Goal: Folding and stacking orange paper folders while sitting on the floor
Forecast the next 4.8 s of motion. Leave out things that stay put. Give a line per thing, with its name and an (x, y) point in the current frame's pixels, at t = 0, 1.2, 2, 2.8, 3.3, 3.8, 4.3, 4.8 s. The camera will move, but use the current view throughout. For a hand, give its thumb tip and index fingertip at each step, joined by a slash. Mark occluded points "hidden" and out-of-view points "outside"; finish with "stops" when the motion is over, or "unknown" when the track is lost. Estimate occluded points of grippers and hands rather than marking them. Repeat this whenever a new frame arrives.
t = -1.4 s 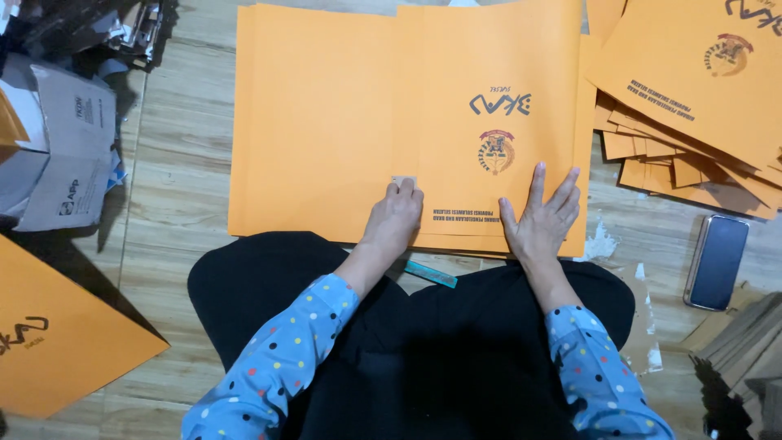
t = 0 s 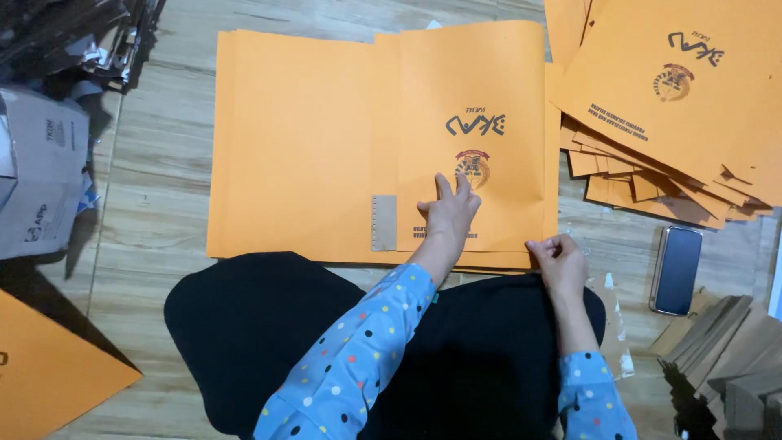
orange printed paper folder: (464, 144) (469, 147) (467, 150) (468, 145) (466, 149) (432, 152) stops
left hand: (454, 220)/(465, 196) (459, 227)/(464, 198) (452, 223)/(462, 199) (444, 219)/(468, 193) (445, 215)/(467, 195) (396, 218)/(419, 205) (391, 215)/(419, 203) (398, 213)/(417, 201)
right hand: (528, 243)/(545, 248) (535, 125)/(556, 142) (538, 111)/(561, 122) (545, 243)/(547, 238) (532, 212)/(544, 217) (482, 241)/(492, 244) (508, 165)/(523, 165) (529, 86)/(539, 92)

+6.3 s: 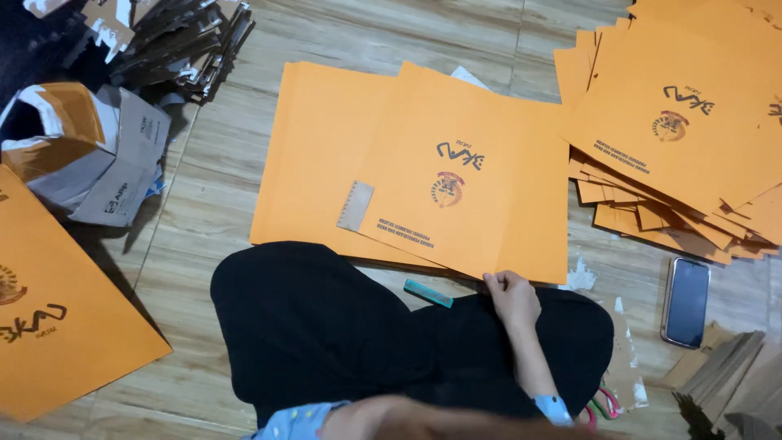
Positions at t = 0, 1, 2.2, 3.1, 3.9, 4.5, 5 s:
orange printed paper folder: (445, 171) (436, 142) (436, 144) (426, 130) (418, 129) (422, 142) (424, 132)
small cardboard ruler: (356, 205) (356, 205) (356, 205) (356, 205) (356, 205) (356, 205) (325, 156)
teal creasing stick: (428, 293) (411, 292) (483, 239) (483, 165) (508, 109) (420, 306) (420, 306)
right hand: (486, 273)/(494, 287) (421, 300)/(422, 289) (483, 245)/(484, 235) (489, 174)/(488, 167) (510, 129)/(515, 119) (440, 281)/(441, 265) (426, 228)/(426, 229)

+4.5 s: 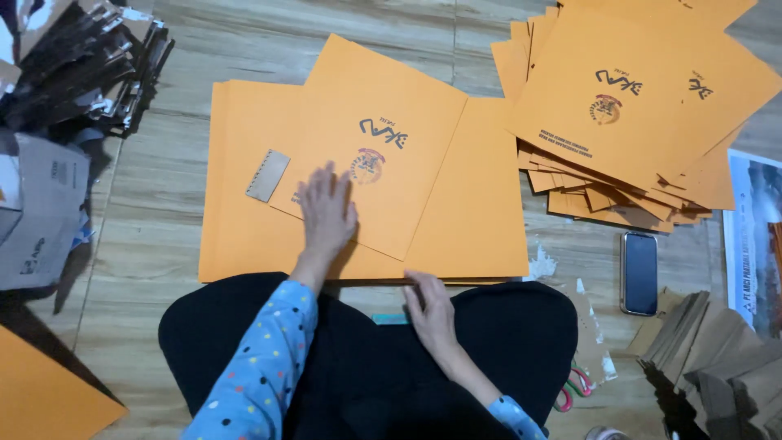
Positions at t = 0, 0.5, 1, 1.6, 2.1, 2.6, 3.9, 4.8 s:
orange printed paper folder: (369, 147) (368, 137) (512, 80) (617, 99) stops
orange printed paper folder: (452, 208) (452, 208) (452, 208) (354, 185) (352, 182) (354, 179) (335, 182) (334, 182)
left hand: (351, 204)/(348, 172) (282, 200)/(274, 181) (277, 200)/(267, 184) (389, 273)/(393, 268) (387, 269)/(390, 269) (388, 271)/(393, 268) (382, 238)/(382, 232) (393, 238)/(395, 231)
right hand: (405, 287)/(405, 270) (385, 233)/(386, 234) (595, 184)/(607, 166) (527, 229)/(528, 222) (519, 230)/(517, 222) (528, 233)/(528, 226) (379, 268)/(390, 255) (404, 244)/(423, 215)

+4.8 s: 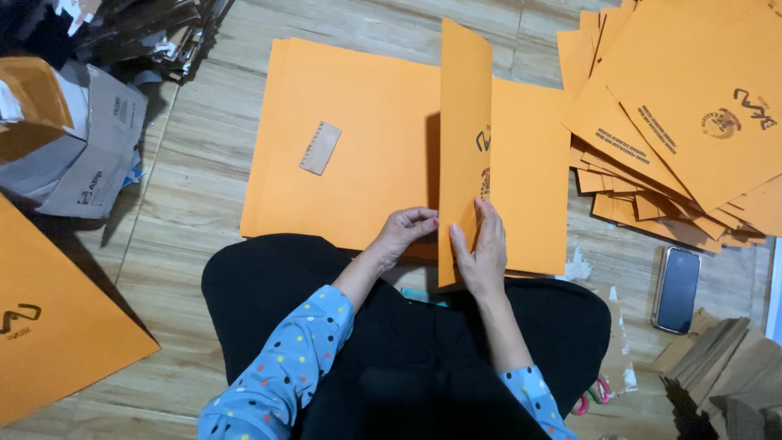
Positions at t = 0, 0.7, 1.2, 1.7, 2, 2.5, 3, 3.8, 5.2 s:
orange printed paper folder: (403, 154) (401, 154) (400, 156) (400, 155) (401, 157) (427, 169) (523, 144) (534, 90) (453, 148)
orange printed paper folder: (466, 153) (481, 154) (492, 155) (539, 172) (333, 143) stops
small cardboard ruler: (320, 148) (320, 148) (320, 148) (320, 148) (320, 148) (318, 149) (291, 153) hidden (288, 160)
left hand: (439, 222)/(441, 215) (457, 220)/(459, 212) (454, 219)/(455, 216) (433, 224)/(431, 219) (440, 237)/(439, 233) (337, 176)/(331, 155) (325, 178)/(305, 160) (326, 110)/(305, 75) (390, 190)/(385, 185)
right hand: (453, 229)/(476, 202) (473, 220)/(486, 197) (494, 219)/(497, 198) (564, 223)/(587, 199) (431, 221)/(481, 184) (544, 207)/(551, 202) (651, 205)/(658, 204) (655, 210)/(667, 200) (411, 204)/(432, 184)

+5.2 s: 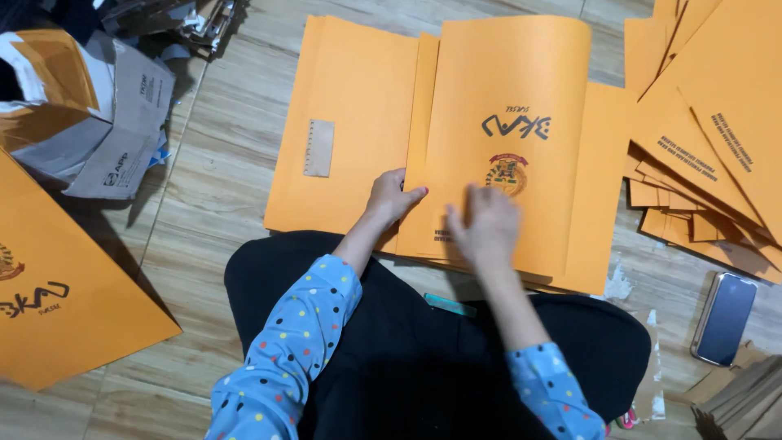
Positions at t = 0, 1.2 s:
left hand: (425, 187)/(419, 181) (318, 179)/(325, 130)
right hand: (448, 208)/(473, 187) (514, 195)/(567, 163)

